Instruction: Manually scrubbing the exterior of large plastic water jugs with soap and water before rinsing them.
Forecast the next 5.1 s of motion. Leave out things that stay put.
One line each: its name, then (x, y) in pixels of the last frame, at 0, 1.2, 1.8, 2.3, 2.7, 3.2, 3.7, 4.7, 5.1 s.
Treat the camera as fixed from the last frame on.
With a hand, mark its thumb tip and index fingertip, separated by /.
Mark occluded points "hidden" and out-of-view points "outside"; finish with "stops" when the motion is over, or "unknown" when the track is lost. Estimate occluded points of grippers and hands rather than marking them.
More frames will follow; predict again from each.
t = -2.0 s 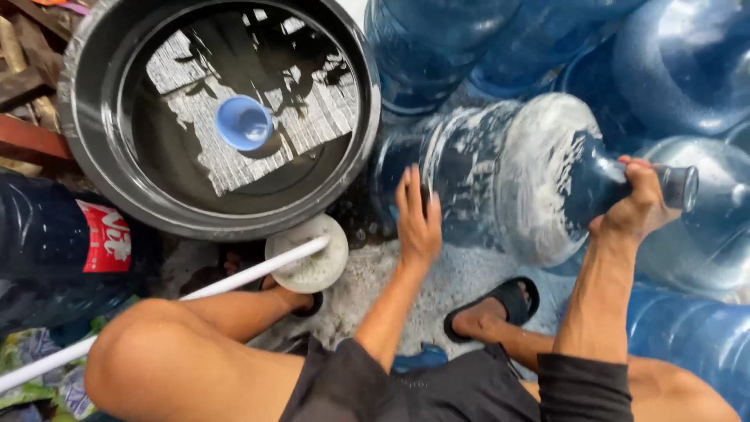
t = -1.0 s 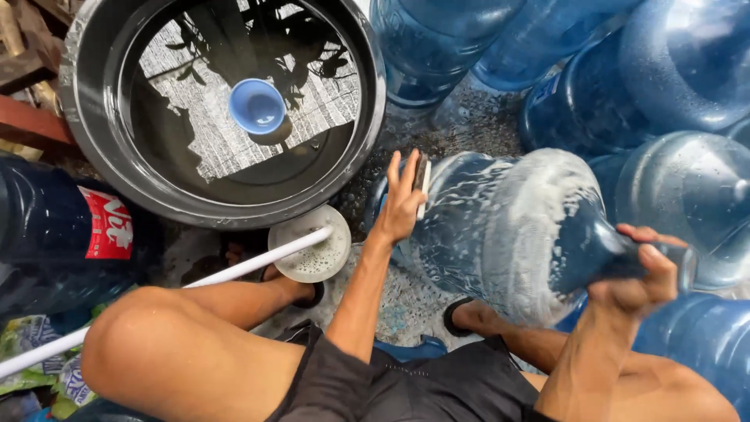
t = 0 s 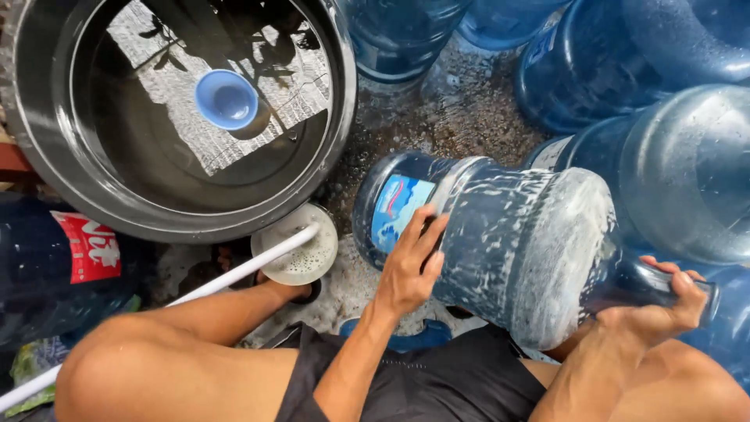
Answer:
soapy blue water jug with blue label: (498, 240) (514, 253) (512, 259) (493, 246) (461, 201) (480, 163) (450, 150) (449, 114) (473, 120)
dark scrub brush with white bristles: (430, 238) (388, 204) (367, 215) (352, 223) (366, 232) (370, 212) (364, 242) (384, 179) (433, 197)
left hand: (438, 252)/(443, 218) (393, 227)/(387, 182) (326, 244)/(319, 240) (362, 244)/(341, 202) (369, 238)/(358, 207) (383, 214)/(371, 185) (366, 229)/(340, 214) (403, 181)/(378, 145) (448, 204)/(432, 162)
right hand: (682, 278)/(685, 279) (684, 307)/(683, 305) (691, 325)/(675, 330) (684, 257)/(685, 253) (531, 80)/(556, 72) (504, 222)/(510, 220) (450, 218)/(491, 193) (457, 188)/(484, 173) (428, 240)/(464, 177)

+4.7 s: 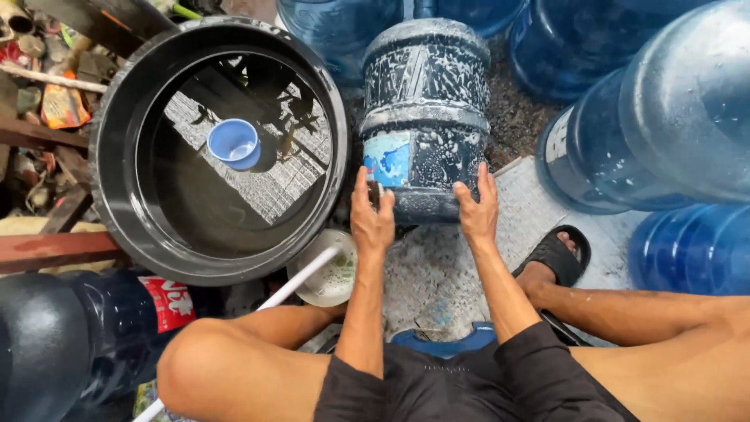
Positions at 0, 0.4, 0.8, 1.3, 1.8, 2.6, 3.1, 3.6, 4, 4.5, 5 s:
soapy blue water jug with blue label: (424, 120) (438, 119) (459, 115) (457, 108) (454, 107) (448, 109) (446, 107) (449, 110) (453, 113) (448, 117) (444, 121)
dark scrub brush with white bristles: (375, 195) (421, 200) (468, 203) (493, 187) (516, 176) (489, 186) (508, 189) (502, 209) (509, 220) (535, 197) (517, 190)
left hand: (392, 192)/(362, 166) (436, 203)/(413, 168) (440, 204)/(447, 172) (471, 202)/(463, 165) (473, 218)/(470, 160) (461, 214)/(462, 162) (456, 221)/(451, 165) (455, 219)/(447, 164) (459, 222)/(450, 169) (444, 224)/(434, 174) (427, 229)/(413, 179)
right hand: (455, 185)/(482, 163) (428, 241)/(447, 174) (440, 213)/(476, 172) (463, 201)/(506, 161) (491, 171)/(528, 152) (456, 201)/(488, 164) (484, 194)/(524, 172) (475, 214)/(523, 202) (489, 215)/(529, 218) (531, 191)/(543, 189) (519, 181)/(517, 186)

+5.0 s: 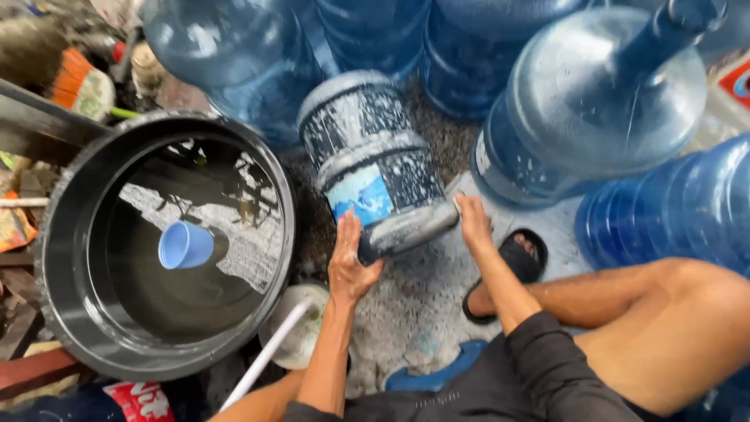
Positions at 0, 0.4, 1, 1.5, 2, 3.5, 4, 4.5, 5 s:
soapy blue water jug with blue label: (373, 159) (368, 160) (385, 194) (395, 188) (397, 182) (381, 188) (382, 188) (376, 188) (387, 191)
dark scrub brush with white bristles: (459, 204) (455, 205) (453, 253) (487, 233) (465, 258) (465, 208) (461, 244) (463, 236) (496, 206)
left hand: (384, 260)/(357, 216) (371, 260)/(326, 220) (435, 300)/(398, 236) (448, 284)/(428, 224) (456, 280)/(436, 218) (435, 289)/(421, 245) (434, 290)/(419, 247) (434, 290)/(415, 247) (384, 260)/(368, 258)
right hand: (457, 195)/(460, 200) (463, 198)/(452, 193) (426, 269)/(456, 225) (481, 241)/(508, 212) (445, 274)/(495, 251) (451, 212)/(460, 189) (437, 274)/(455, 224) (455, 243)/(467, 212) (511, 202)/(495, 189)

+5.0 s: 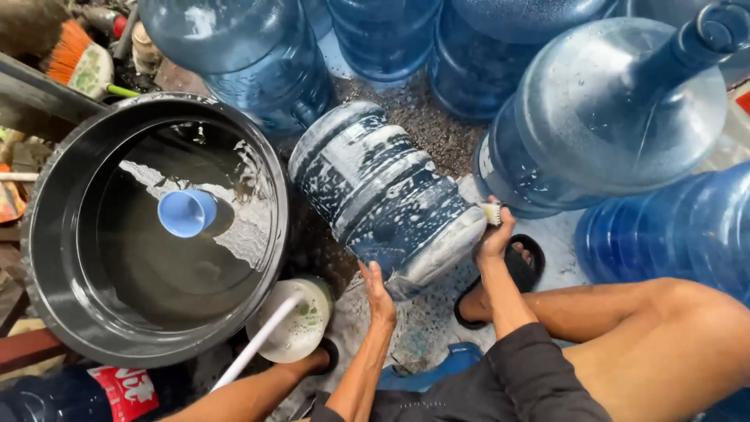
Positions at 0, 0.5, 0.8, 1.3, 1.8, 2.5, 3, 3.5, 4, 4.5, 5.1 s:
dark scrub brush with white bristles: (491, 213) (456, 253) (433, 262) (480, 241) (479, 254) (484, 207) (474, 224) (440, 249) (451, 271) (481, 235) (471, 211)
left hand: (373, 264)/(358, 261) (432, 299)/(418, 238) (440, 288)/(407, 239) (438, 288)/(420, 241) (438, 281)/(422, 243) (401, 290)/(366, 270) (430, 290)/(411, 240) (432, 292)/(405, 245) stops
right hand: (506, 210)/(491, 196) (434, 270)/(458, 229) (404, 287)/(421, 240) (472, 241)/(489, 223) (469, 262)/(497, 247) (492, 206)/(495, 186) (466, 232)/(478, 205) (418, 266)/(437, 221) (421, 287)/(462, 253) (489, 228)/(494, 219) (470, 218)/(469, 196)

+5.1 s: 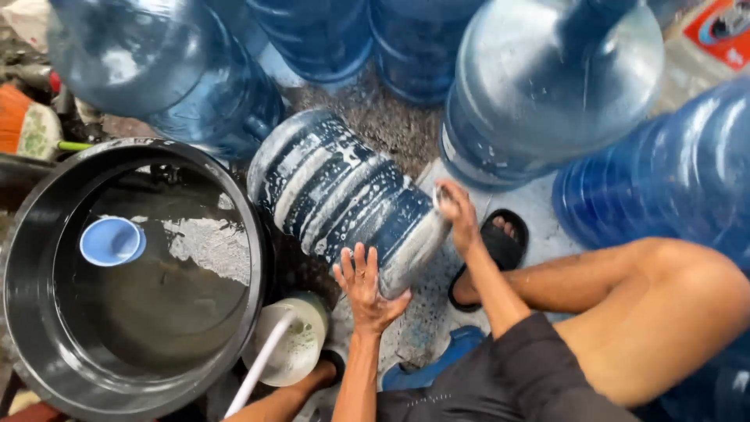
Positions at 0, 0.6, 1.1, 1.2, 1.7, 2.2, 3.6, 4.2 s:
soapy blue water jug with blue label: (346, 199) (344, 198) (345, 182) (344, 181) (344, 201) (329, 197) (337, 201) (334, 210)
dark scrub brush with white bristles: (443, 198) (437, 196) (436, 208) (412, 239) (444, 204) (413, 255) (445, 208) (441, 124)
left hand: (414, 285)/(374, 249) (335, 280)/(354, 270) (414, 281)/(380, 244) (415, 269)/(378, 242) (407, 292)/(357, 256) (404, 279)/(367, 243) (385, 297)/(304, 267) (261, 227)/(203, 176)
right hand: (442, 206)/(440, 183) (427, 215)/(439, 174) (415, 222)/(434, 187) (391, 272)/(396, 220) (439, 203)/(442, 189) (393, 289)/(409, 233) (458, 201)/(433, 194) (432, 139)/(453, 86)

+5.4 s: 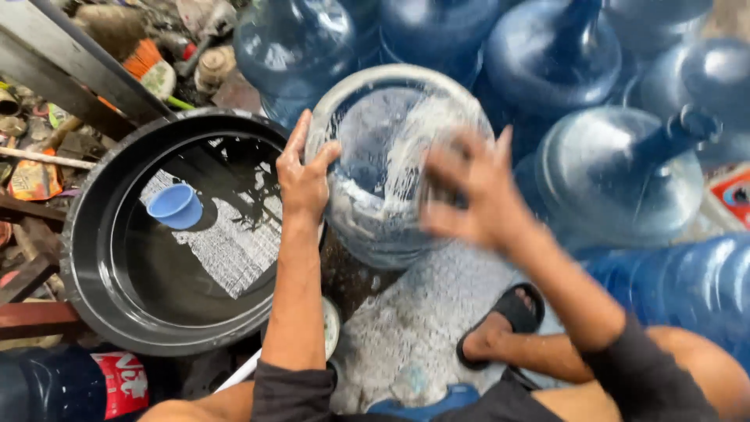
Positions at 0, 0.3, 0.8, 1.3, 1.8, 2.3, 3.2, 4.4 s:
soapy blue water jug with blue label: (398, 164) (402, 166) (398, 158) (387, 150) (384, 143) (374, 150) (444, 218) (420, 178)
dark scrub brush with white bristles: (439, 188) (443, 199) (479, 218) (442, 229) (414, 242) (443, 252) hidden (415, 309)
left hand: (337, 145)/(308, 113) (340, 152)/(312, 117) (335, 141)/(304, 111) (332, 142)/(291, 116) (330, 146)/(288, 121) (320, 158)/(272, 135) (287, 335)/(278, 276) (215, 231)/(202, 270)
right hand: (423, 219)/(425, 153) (426, 235)/(434, 170) (458, 235)/(488, 190) (412, 248)/(464, 216) (372, 252)/(425, 222) (416, 261)/(456, 237) (529, 175)/(521, 170) (409, 144)/(438, 124)

